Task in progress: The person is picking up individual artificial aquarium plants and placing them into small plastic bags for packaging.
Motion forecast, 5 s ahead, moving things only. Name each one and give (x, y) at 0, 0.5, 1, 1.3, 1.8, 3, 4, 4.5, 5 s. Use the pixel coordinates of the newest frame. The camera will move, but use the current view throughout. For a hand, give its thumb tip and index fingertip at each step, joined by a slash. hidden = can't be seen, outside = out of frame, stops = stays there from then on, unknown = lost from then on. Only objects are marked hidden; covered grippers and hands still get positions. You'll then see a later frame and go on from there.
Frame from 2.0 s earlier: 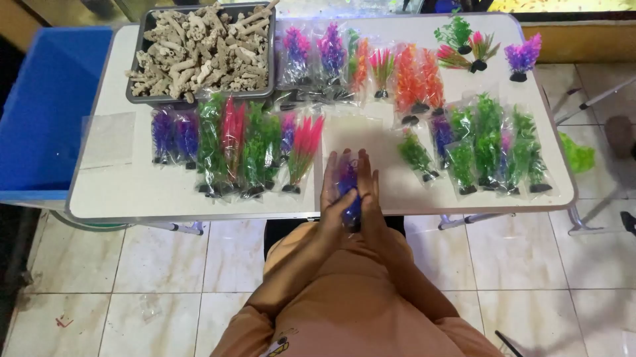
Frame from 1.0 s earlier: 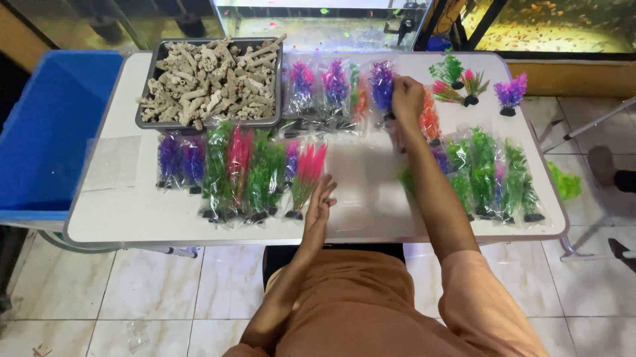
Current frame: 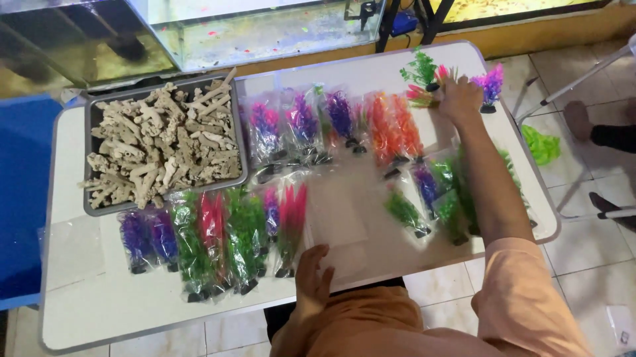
pink and green spiky plastic plant: (449, 81) (444, 86) (449, 78) (446, 84) (484, 64) (400, 235) (431, 316) stops
pink and green spiky plastic plant: (421, 97) (424, 95) (444, 78) (442, 85) (481, 67) (397, 244) (427, 349) stops
small clear plastic bag: hidden hidden hidden hidden hidden (355, 253) (381, 275) (343, 321) outside
left hand: (329, 266)/(326, 249) (348, 261)/(343, 245) (345, 260)/(339, 245) (345, 262)/(339, 246) (349, 267)/(341, 251) (337, 267)/(333, 273) (355, 306)/(354, 295) outside/(319, 307) outside
right hand: (440, 101)/(446, 84) (430, 108)/(439, 102) (436, 98)/(458, 98) (440, 109)/(455, 103) (481, 75)/(486, 73) (381, 246)/(406, 223) (399, 298)/(409, 294) (347, 328)/(352, 321) outside/(300, 324)

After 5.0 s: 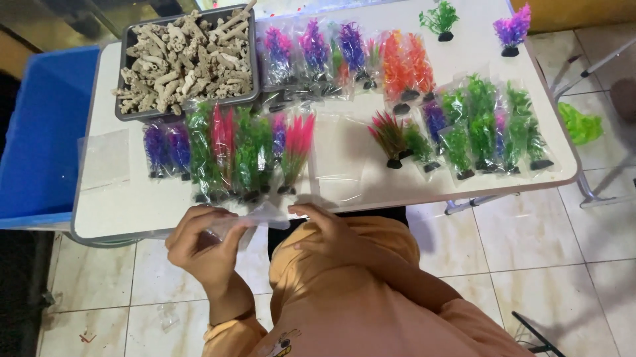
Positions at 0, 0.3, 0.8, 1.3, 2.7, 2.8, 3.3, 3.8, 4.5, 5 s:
pink and green spiky plastic plant: (391, 139) (391, 139) (392, 139) (428, 139) (356, 188) (356, 186) (358, 186) (349, 189) (314, 201) (295, 187)
small clear plastic bag: (243, 220) (268, 213) (286, 202) (287, 199) (294, 202) (296, 201) (296, 202) (298, 204) (317, 210) (321, 199)
left hand: (252, 220)/(230, 220) (292, 210)/(279, 208) (305, 197)/(297, 197) (309, 198)/(296, 191) (313, 199)/(293, 176) (316, 201)/(293, 177) (316, 201)/(294, 178) (320, 204)/(299, 180) (326, 211)/(314, 193) (317, 198)/(306, 181)
right hand: (295, 247)/(290, 208) (367, 156)/(381, 138) (401, 140)/(404, 128) (429, 150)/(442, 146) (370, 193)/(376, 184) (368, 191)/(378, 182) (370, 193)/(379, 183) (362, 195)/(370, 187) (320, 213)/(332, 196) (344, 211)/(364, 166)

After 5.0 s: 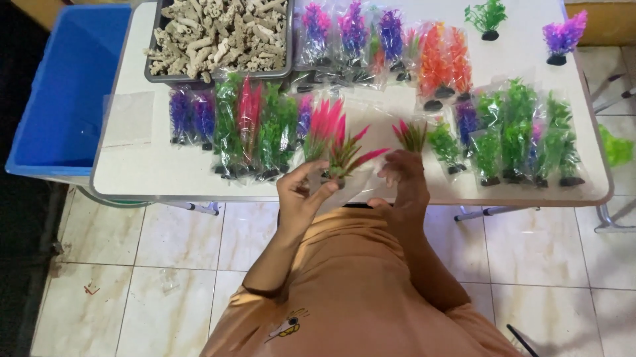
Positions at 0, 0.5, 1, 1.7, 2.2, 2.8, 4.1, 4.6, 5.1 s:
pink and green spiky plastic plant: (346, 159) (400, 134) (390, 140) (372, 186) (375, 195) (364, 171) (367, 169) (357, 176) (353, 172)
small clear plastic bag: (343, 183) (370, 176) (371, 180) (373, 174) (373, 168) (375, 138) (379, 120) (365, 171) (359, 171)
left hand: (339, 182)/(329, 163) (386, 166)/(377, 143) (380, 162)/(374, 144) (382, 154)/(380, 149) (375, 177)/(366, 157) (356, 140)/(350, 128) (351, 156)/(338, 128) (350, 161)/(346, 156) (350, 155)/(345, 159)
right hand: (365, 198)/(392, 156) (398, 159)/(411, 154) (397, 153)/(405, 154) (397, 150)/(399, 150) (411, 138)/(412, 140) (388, 151)/(397, 138) (395, 153)/(414, 143) (385, 167)/(393, 158) (375, 160)/(375, 152)

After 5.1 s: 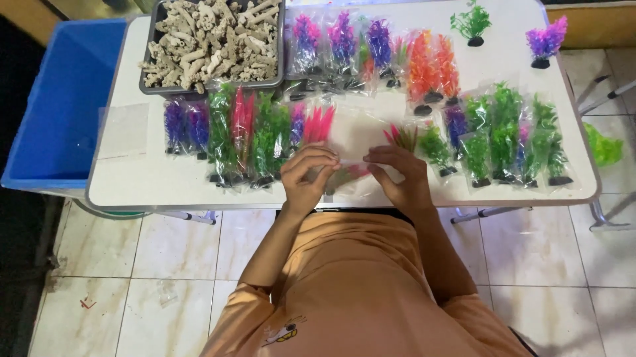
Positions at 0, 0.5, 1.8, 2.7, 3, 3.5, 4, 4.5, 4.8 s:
pink and green spiky plastic plant: (345, 178) (366, 178) (390, 164) (390, 186) (385, 192) (407, 186) (436, 173) (400, 180) (391, 162)
small clear plastic bag: (351, 177) (360, 173) (395, 171) (390, 181) (385, 187) (406, 184) (440, 178) (404, 168) (391, 157)
left hand: (341, 161)/(337, 165) (365, 204)/(366, 157) (380, 259)/(398, 172) (370, 251)/(382, 184) (363, 257)/(387, 196) (392, 250)/(403, 175) (404, 256)/(418, 208) (393, 204)/(381, 178) (379, 190)/(373, 170)
right hand: (366, 165)/(366, 158) (378, 147)/(376, 144) (429, 137)/(394, 126) (394, 203)/(397, 157) (373, 227)/(384, 199) (417, 222)/(387, 185) (435, 210)/(417, 181) (388, 171)/(466, 142) (384, 171)/(450, 136)

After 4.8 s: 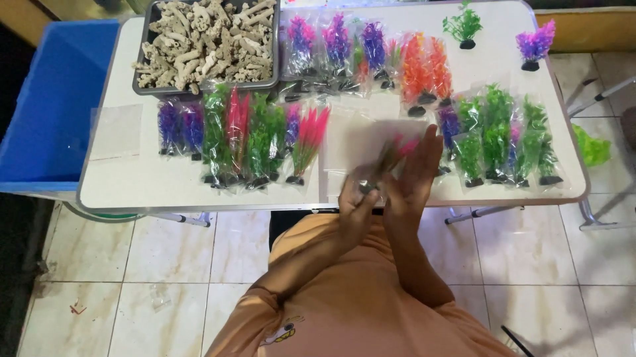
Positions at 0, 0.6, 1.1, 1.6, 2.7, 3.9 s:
pink and green spiky plastic plant: (388, 164) (372, 149) (416, 37) hidden (406, 51) (406, 51)
small clear plastic bag: (388, 159) (373, 146) (417, 34) (417, 36) (407, 49) (407, 49)
small clear plastic bag: hidden hidden hidden (351, 154) (359, 152) (337, 167)
left hand: (375, 191)/(369, 171) (358, 178)/(351, 157) (372, 181)/(371, 162) (376, 184)/(375, 163) (355, 174)/(358, 165) (349, 166)/(345, 147)
right hand: (381, 172)/(445, 137) (380, 157)/(384, 151) (429, 40)/(442, 21) (399, 58)/(404, 38) (370, 176)/(383, 158) (355, 193)/(354, 184)

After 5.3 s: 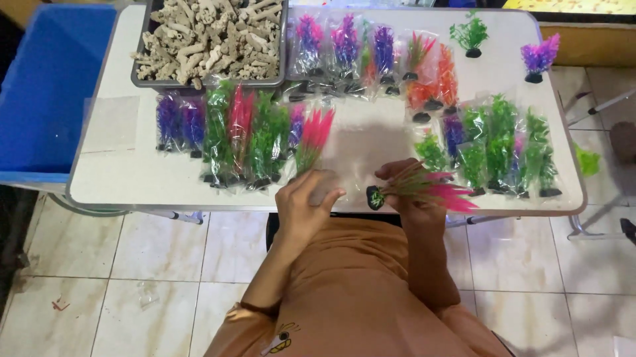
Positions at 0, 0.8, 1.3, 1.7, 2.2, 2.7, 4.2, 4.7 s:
pink and green spiky plastic plant: (417, 188) (409, 180) (384, 191) (391, 195) (370, 209) (403, 169) (370, 177) (364, 179)
left hand: (343, 187)/(336, 177) (346, 182)/(340, 175) (348, 182)/(340, 173) (342, 182)/(333, 176) (335, 182)/(325, 174) (337, 182)/(336, 175) (347, 195)/(343, 176) (349, 199)/(342, 174)
right hand: (380, 197)/(389, 182) (367, 185)/(394, 177) (358, 185)/(370, 176) (364, 179)/(380, 176) (356, 220)/(362, 196) (388, 177)/(392, 167) (346, 185)/(356, 175) (349, 194)/(360, 168)

